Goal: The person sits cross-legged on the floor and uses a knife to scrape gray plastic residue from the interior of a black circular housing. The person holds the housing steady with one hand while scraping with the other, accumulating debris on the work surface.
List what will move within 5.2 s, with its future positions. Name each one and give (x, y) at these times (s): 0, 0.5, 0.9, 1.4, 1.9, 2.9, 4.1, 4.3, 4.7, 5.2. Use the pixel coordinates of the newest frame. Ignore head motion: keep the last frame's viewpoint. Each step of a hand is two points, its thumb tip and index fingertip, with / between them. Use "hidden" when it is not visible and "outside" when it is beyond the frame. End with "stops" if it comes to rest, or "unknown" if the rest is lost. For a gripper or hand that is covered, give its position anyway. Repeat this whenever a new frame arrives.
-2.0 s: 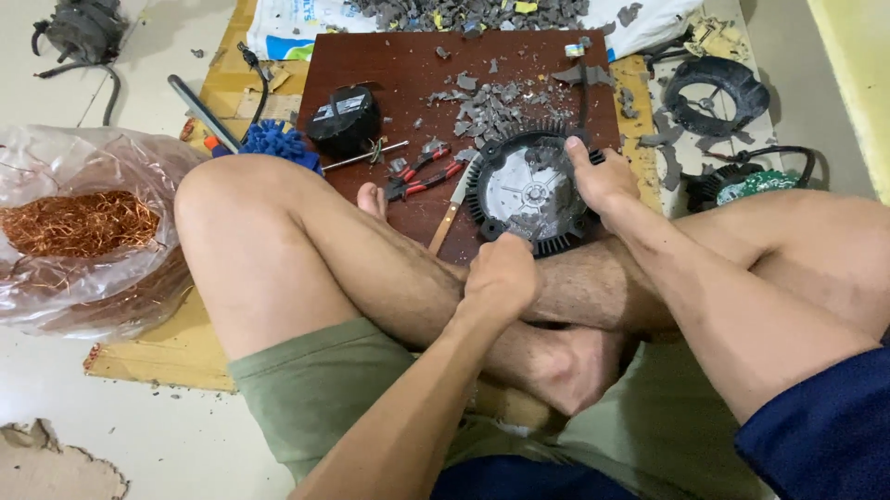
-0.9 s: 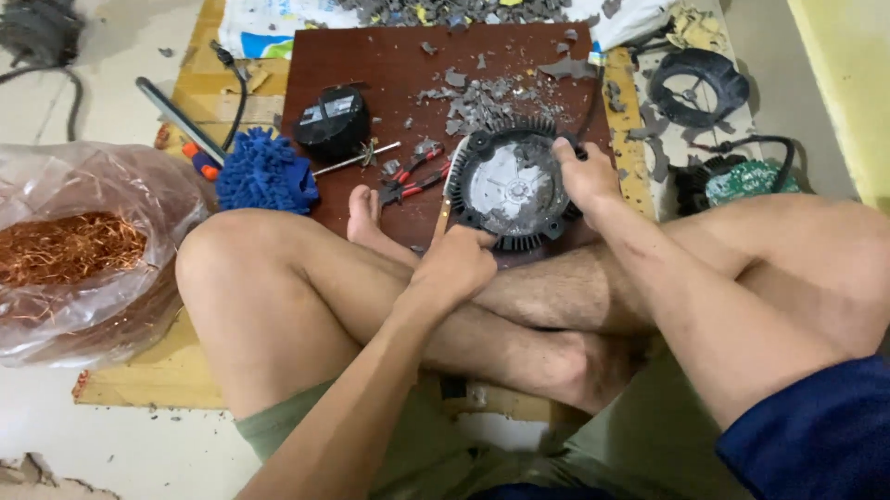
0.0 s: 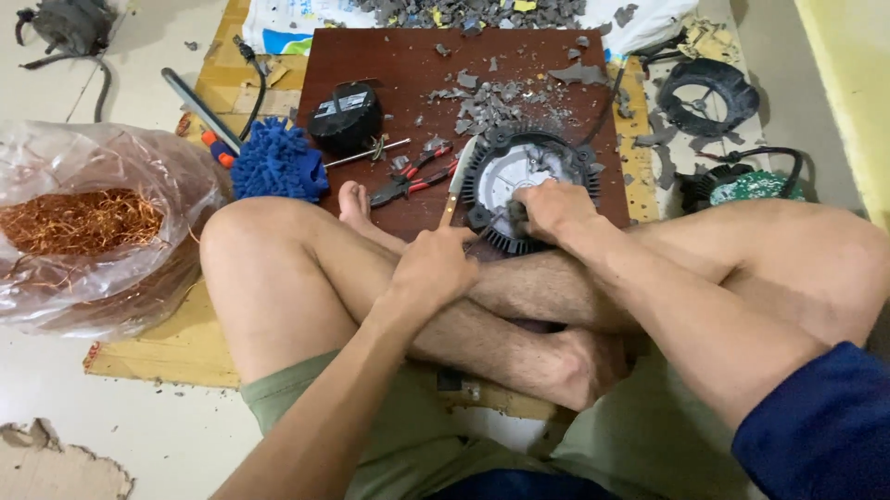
blue-handled screwdriver: (483, 233) (483, 237) (488, 232) (492, 231) (489, 230) (488, 231) (480, 213) (485, 224) stops
left hand: (467, 258)/(474, 243) (463, 265)/(474, 256) (472, 266)/(477, 268) (492, 228)/(481, 257) (465, 260)/(472, 264) (477, 266)/(477, 270) (481, 248)/(468, 244) (488, 257)/(480, 258) (477, 254)/(480, 255) (492, 263)/(479, 265)
right hand: (527, 221)/(520, 207) (555, 160)/(600, 123) (575, 184)/(585, 144) (568, 188)/(594, 150) (566, 182)/(575, 145) stops

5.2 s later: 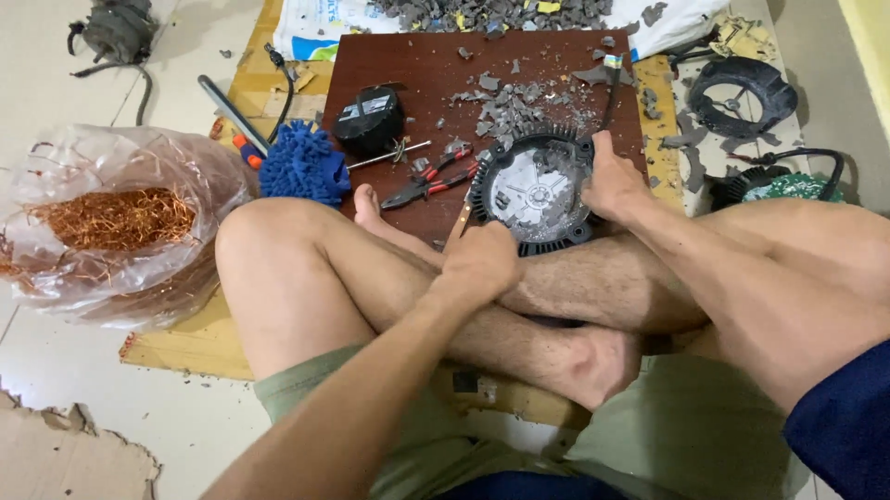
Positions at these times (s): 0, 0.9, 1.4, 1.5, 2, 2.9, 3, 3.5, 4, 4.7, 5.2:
blue-handled screwdriver: (505, 222) (515, 221) (511, 242) (506, 233) (516, 231) (523, 243) (526, 242) (507, 235) (520, 241) (535, 237) (524, 228)
left hand: (510, 261)/(498, 263) (507, 256)/(502, 258) (492, 265)/(500, 277) (502, 260)/(505, 260) (519, 267)/(519, 267) (516, 281)/(524, 273) (517, 281)/(523, 269) (492, 247)/(504, 244) (515, 264)/(520, 260) (531, 273)/(532, 277) (523, 252)/(529, 238)
right hand: (586, 184)/(593, 145) (576, 184)/(585, 144) (582, 177)/(594, 139) (582, 178)/(594, 140) (577, 181)/(590, 139) (579, 178)/(593, 138) (577, 176)/(592, 141) (571, 166)/(602, 164) (578, 167)/(589, 149) (583, 172)/(596, 146) (582, 173)/(601, 153)

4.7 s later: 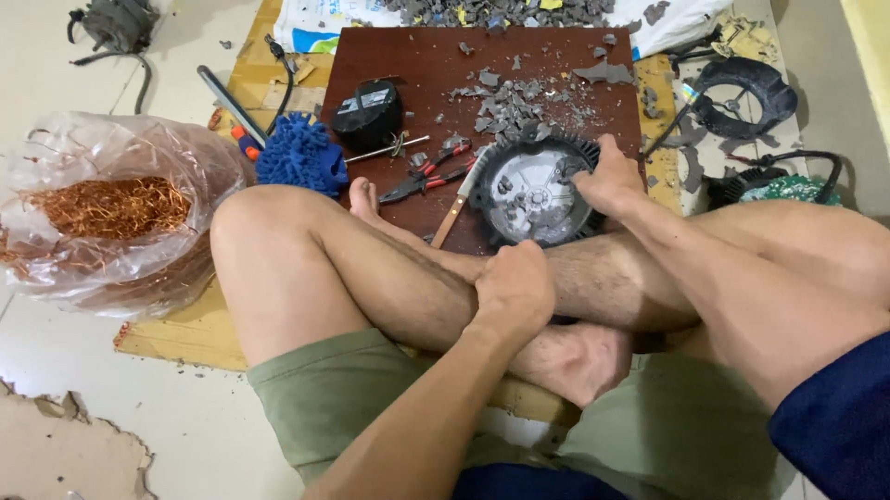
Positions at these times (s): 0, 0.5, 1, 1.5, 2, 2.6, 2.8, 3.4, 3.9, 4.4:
blue-handled screwdriver: (533, 237) (522, 229) (509, 221) (513, 235) (517, 232) (530, 232) (528, 234) (516, 222) (505, 236) (522, 212)
left hand: (528, 274)/(529, 278) (521, 253)/(527, 239) (488, 236)/(507, 231) (501, 255)/(522, 248) (513, 253)/(514, 246) (522, 267)/(523, 264) (518, 265)/(519, 247) (506, 253)/(513, 256) (493, 256)/(509, 252) (519, 245)/(527, 253)
right hand: (582, 174)/(596, 149) (581, 175)/(601, 156) (579, 175)/(592, 143) (573, 177)/(577, 130) (573, 179)/(578, 126) (575, 178)/(577, 125) (575, 178)/(579, 125) stops

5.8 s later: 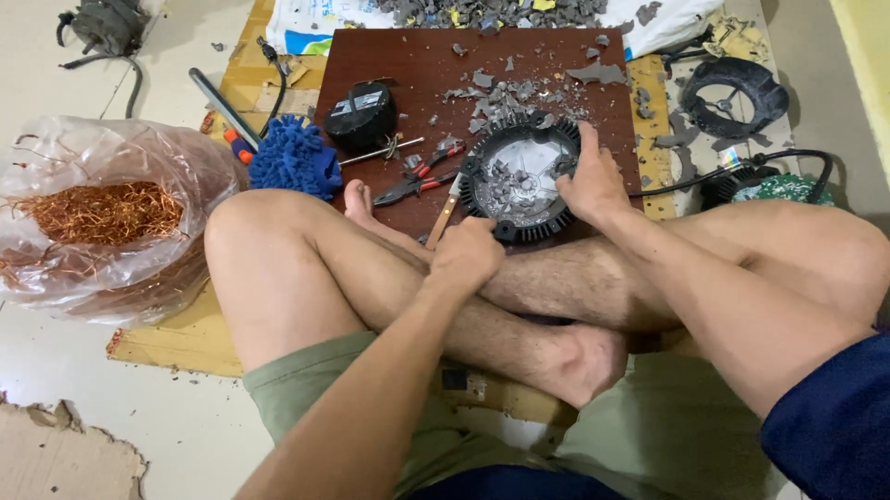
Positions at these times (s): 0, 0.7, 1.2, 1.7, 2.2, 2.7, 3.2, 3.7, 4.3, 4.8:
blue-handled screwdriver: (494, 221) (490, 212) (492, 200) (501, 221) (515, 229) (508, 223) (502, 216) (510, 229) (488, 218) (504, 231)
left hand: (484, 233)/(500, 225) (478, 251)/(504, 231) (486, 235)/(475, 228) (480, 238)/(487, 243) (502, 260)/(515, 251) (500, 256)/(504, 260) (489, 245)/(491, 251) (509, 258)/(513, 239) (479, 236)/(492, 229) (485, 255)/(506, 253)

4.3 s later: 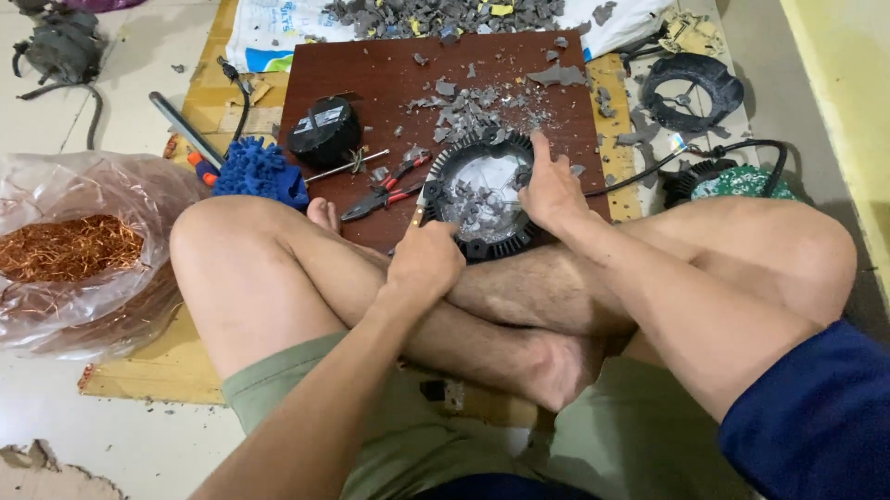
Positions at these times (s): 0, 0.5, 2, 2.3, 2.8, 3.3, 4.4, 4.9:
black circular finned housing: (488, 193) (484, 195) (484, 194) (483, 196) (488, 187) (483, 188) (542, 87) (532, 168)
blue-handled screwdriver: (456, 228) (473, 239) (479, 238) (479, 232) (478, 207) (466, 230) (449, 226) (465, 226)
left hand: (448, 247)/(461, 238) (456, 265)/(477, 261) (466, 264)/(483, 253) (470, 252)/(480, 246) (467, 236)/(476, 237) (459, 249)/(460, 251) (456, 243)/(456, 220) (466, 238)/(475, 220)
right hand: (527, 189)/(538, 136) (530, 190)/(537, 140) (536, 182)/(542, 134) (537, 182)/(542, 134) (535, 183)/(546, 134) (526, 178)/(558, 145) (582, 96)/(614, 86) (571, 154)/(591, 145)

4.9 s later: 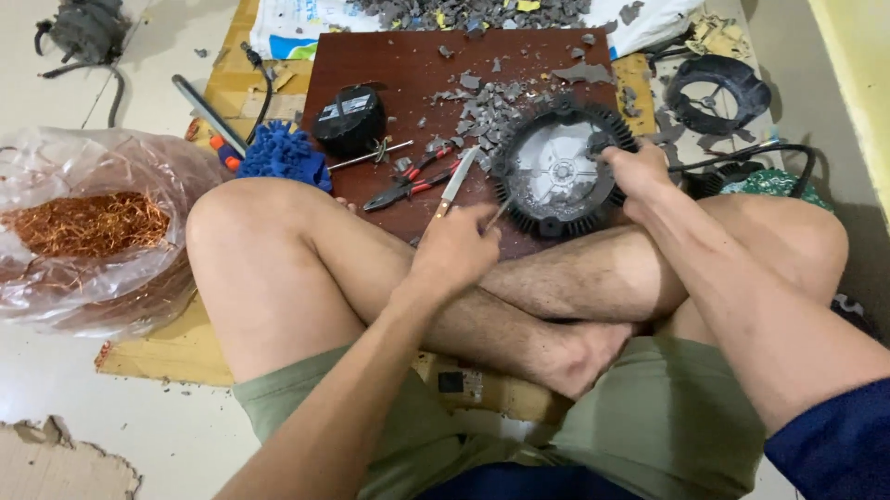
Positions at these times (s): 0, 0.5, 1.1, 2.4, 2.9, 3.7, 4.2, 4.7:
black circular finned housing: (563, 167) (571, 177) (571, 177) (563, 188) (566, 187) (562, 196) stops
blue-handled screwdriver: (491, 222) (461, 205) (456, 215) (496, 218) (517, 227) (509, 212) (505, 231) (518, 205)
left hand: (492, 234)/(500, 217) (462, 173)/(459, 156) (461, 186)/(459, 167) (484, 254)/(478, 248) (498, 258)/(499, 263) (491, 252)/(492, 248) (499, 261)/(499, 258) (508, 246)/(494, 238)
right hand: (596, 154)/(616, 146) (476, 193)/(472, 195) (459, 229)/(453, 212) (588, 182)/(604, 144) (592, 178)/(600, 132) (584, 180)/(595, 140) stops

